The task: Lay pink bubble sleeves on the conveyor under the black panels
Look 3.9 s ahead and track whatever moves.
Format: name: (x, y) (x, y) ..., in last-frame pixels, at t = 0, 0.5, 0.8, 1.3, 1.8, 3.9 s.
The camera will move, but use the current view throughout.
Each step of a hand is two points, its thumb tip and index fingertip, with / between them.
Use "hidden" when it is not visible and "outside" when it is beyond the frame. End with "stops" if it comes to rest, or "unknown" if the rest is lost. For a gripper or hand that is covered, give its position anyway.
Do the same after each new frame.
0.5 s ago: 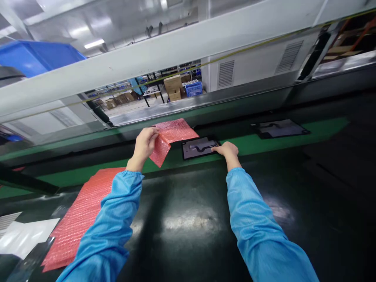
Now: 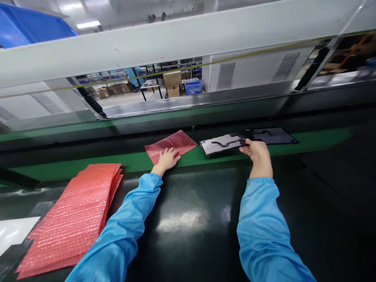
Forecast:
pink bubble sleeve: (171, 146) (178, 151) (168, 153) stops
black panel: (223, 144) (195, 147) (176, 149) (169, 149) stops
pink bubble sleeve: (76, 213) (76, 213) (76, 213) (62, 218) (135, 143) (213, 158)
black panel: (270, 136) (270, 136) (270, 136) (270, 136) (257, 140) (180, 151)
left hand: (180, 157)/(178, 152) (181, 163)/(181, 155) (183, 175)/(184, 169) (96, 201)/(93, 199) (161, 162)/(155, 146) (213, 190)/(211, 180)

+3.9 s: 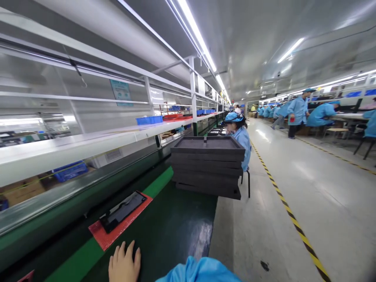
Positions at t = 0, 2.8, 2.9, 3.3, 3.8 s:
pink bubble sleeve: (120, 220) (74, 261) (74, 260) (56, 276) outside

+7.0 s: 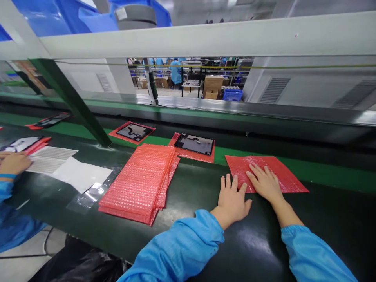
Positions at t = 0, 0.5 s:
pink bubble sleeve: (266, 174) (276, 172)
right hand: (249, 174)/(251, 166) (259, 166)/(261, 163)

